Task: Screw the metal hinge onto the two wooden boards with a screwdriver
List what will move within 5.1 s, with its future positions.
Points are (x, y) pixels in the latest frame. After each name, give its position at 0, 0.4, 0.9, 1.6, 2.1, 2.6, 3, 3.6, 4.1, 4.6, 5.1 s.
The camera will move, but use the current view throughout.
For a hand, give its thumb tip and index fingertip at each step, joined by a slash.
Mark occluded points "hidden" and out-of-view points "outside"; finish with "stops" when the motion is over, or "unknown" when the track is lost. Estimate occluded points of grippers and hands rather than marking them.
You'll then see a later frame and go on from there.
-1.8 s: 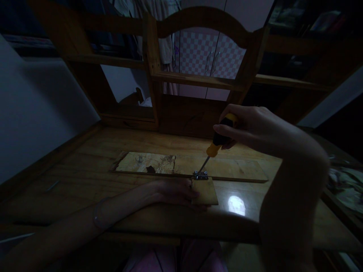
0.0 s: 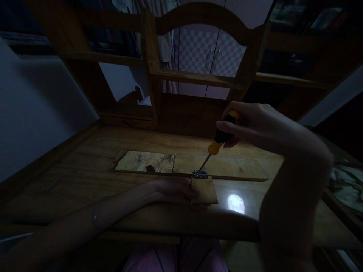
yellow and black screwdriver: (216, 146) (215, 146) (214, 147) (211, 148) (202, 147) (205, 142) (206, 141) (203, 141) (204, 141) (203, 145) (203, 146)
right hand: (217, 128)/(220, 126) (217, 128)/(221, 127) (216, 129)/(222, 129) (211, 129)/(220, 129) (194, 127)/(194, 126) (203, 120)/(203, 118) (204, 120)/(210, 117) (199, 121)/(203, 117) (202, 120)/(201, 116) (199, 125)/(200, 122) (200, 127)/(200, 125)

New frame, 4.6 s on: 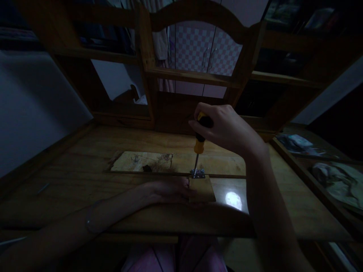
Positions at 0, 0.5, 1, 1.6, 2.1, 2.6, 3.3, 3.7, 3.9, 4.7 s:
yellow and black screwdriver: (200, 144) (200, 145) (199, 144) (199, 145) (204, 144) (205, 146) stops
right hand: (195, 124)/(196, 122) (197, 126)/(197, 124) (194, 126)/(196, 122) (194, 126)/(195, 121) (202, 125)/(198, 125) (205, 127)/(202, 125) (201, 129)/(201, 126) (207, 135)/(202, 128) (201, 131)/(201, 127) (204, 136)/(200, 125)

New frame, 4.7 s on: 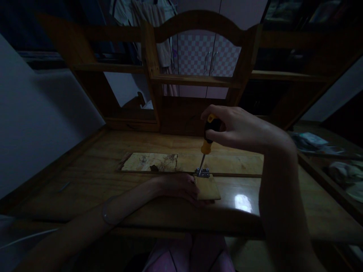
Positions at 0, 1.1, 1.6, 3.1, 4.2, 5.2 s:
left hand: (203, 194)/(211, 196) (203, 193)/(210, 191) (202, 192)/(204, 194) (203, 190)/(209, 193) (202, 190)/(209, 191) (202, 190)/(205, 193)
right hand: (206, 133)/(201, 123) (204, 126)/(204, 125) (203, 126)/(203, 122) (202, 131)/(203, 124) stops

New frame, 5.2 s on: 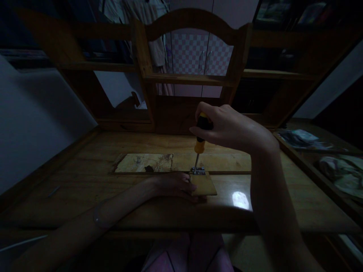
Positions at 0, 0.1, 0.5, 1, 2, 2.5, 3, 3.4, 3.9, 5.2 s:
right hand: (196, 130)/(197, 123) (196, 131)/(197, 122) (194, 129)/(199, 120) (196, 127)/(197, 125) (196, 125)/(199, 125) (196, 123)/(201, 123) (192, 129)/(192, 124) (192, 122)/(199, 119) (200, 122)/(200, 125) (199, 121)/(205, 120)

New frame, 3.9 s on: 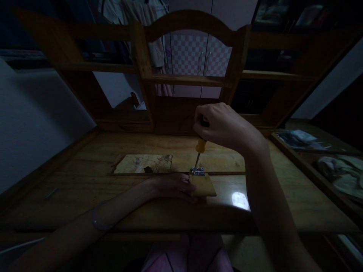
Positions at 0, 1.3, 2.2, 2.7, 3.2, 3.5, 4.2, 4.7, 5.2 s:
left hand: (197, 190)/(202, 190) (197, 190)/(203, 191) (196, 189)/(195, 188) (197, 189)/(198, 188) (196, 189)/(196, 188) (195, 188)/(197, 189) (196, 188)/(194, 189) (196, 188)/(199, 190) (196, 188)/(201, 191)
right hand: (199, 123)/(199, 126) (198, 122)/(204, 120) (195, 125)/(195, 123) (198, 125)/(197, 125) (195, 124)/(199, 125) (194, 130)/(195, 127) (195, 124)/(200, 123) (193, 126)/(196, 124) (194, 126)/(197, 123)

